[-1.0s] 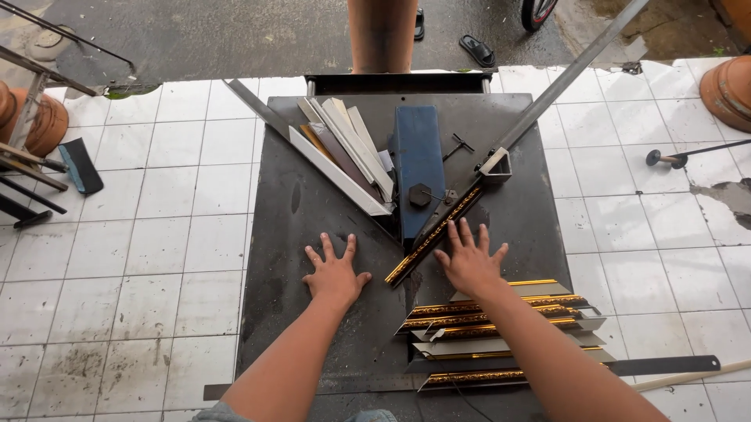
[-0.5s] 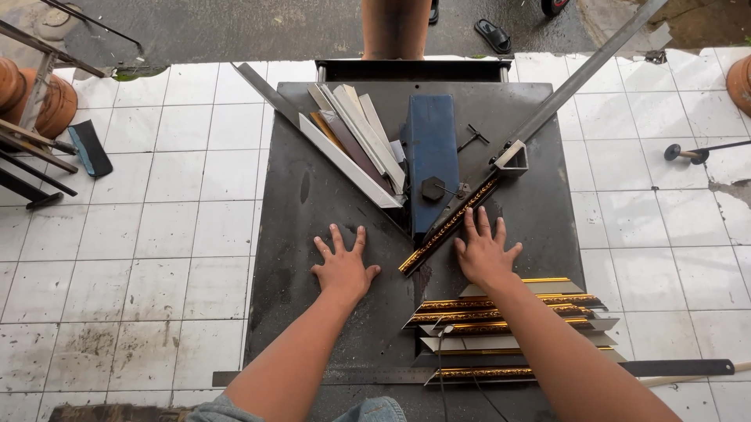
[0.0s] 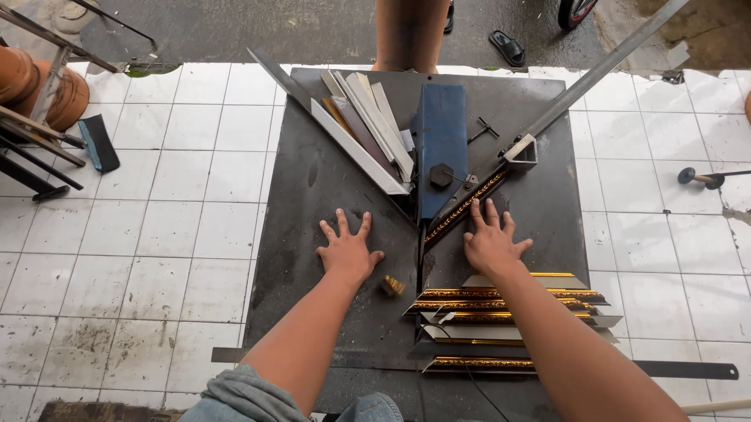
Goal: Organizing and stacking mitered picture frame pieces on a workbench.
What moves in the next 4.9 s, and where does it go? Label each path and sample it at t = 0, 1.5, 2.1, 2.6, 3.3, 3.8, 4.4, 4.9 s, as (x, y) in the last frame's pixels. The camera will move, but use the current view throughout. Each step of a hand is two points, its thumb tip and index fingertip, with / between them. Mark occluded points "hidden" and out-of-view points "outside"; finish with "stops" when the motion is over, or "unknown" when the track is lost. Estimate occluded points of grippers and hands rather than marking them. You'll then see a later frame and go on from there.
black and gold ornate frame piece: (465, 209) (473, 256) (505, 312) (494, 335) (494, 326) (494, 326) (494, 326) (487, 319)
small frame moulding offcut: (393, 285) (359, 337) (367, 329) (420, 338) (666, 351) hidden hidden hidden
left hand: (380, 255)/(365, 216) (344, 354)/(337, 353) (367, 342)/(365, 330) (432, 360)/(423, 332) (681, 369)/(682, 370) (667, 314)/(668, 353) (588, 301)/(619, 351) (503, 345)/(531, 339)
right hand: (470, 236)/(475, 203) (485, 293)/(480, 276) (504, 340)/(497, 330) (516, 384)/(512, 361) (698, 360)/(683, 343) (692, 248)/(673, 250) (686, 291)/(661, 300) (577, 356)/(568, 350)

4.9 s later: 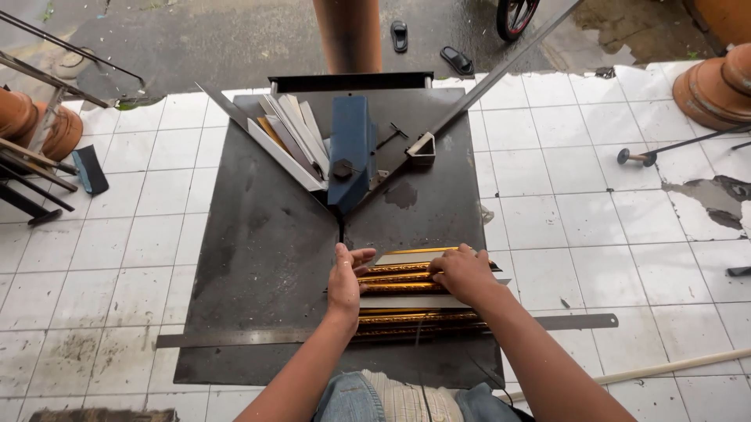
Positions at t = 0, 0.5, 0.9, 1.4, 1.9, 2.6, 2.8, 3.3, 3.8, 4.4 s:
black and gold ornate frame piece: (405, 279) (373, 268) (373, 271) (347, 249) (373, 242) (350, 234) stops
grey frame strip with gold edge: (417, 256) (417, 256) (424, 257) (414, 226) (371, 220) (351, 220) (341, 218) stops
left hand: (337, 246)/(374, 250) (366, 268)/(367, 263) (359, 271)/(353, 263) (331, 250)/(325, 242) (342, 239)/(337, 230) (325, 245)/(317, 233) (315, 246)/(305, 234) (318, 249)/(307, 237) (316, 253)/(303, 245) (314, 253)/(300, 250)
right hand: (437, 276)/(433, 274) (385, 285)/(382, 281) (433, 254)/(427, 241) (414, 234)/(420, 227) (371, 240)/(371, 229) (386, 237)/(386, 225) (399, 250)/(398, 227) (408, 247)/(405, 224) (407, 250)/(404, 226) (403, 251)/(399, 226)

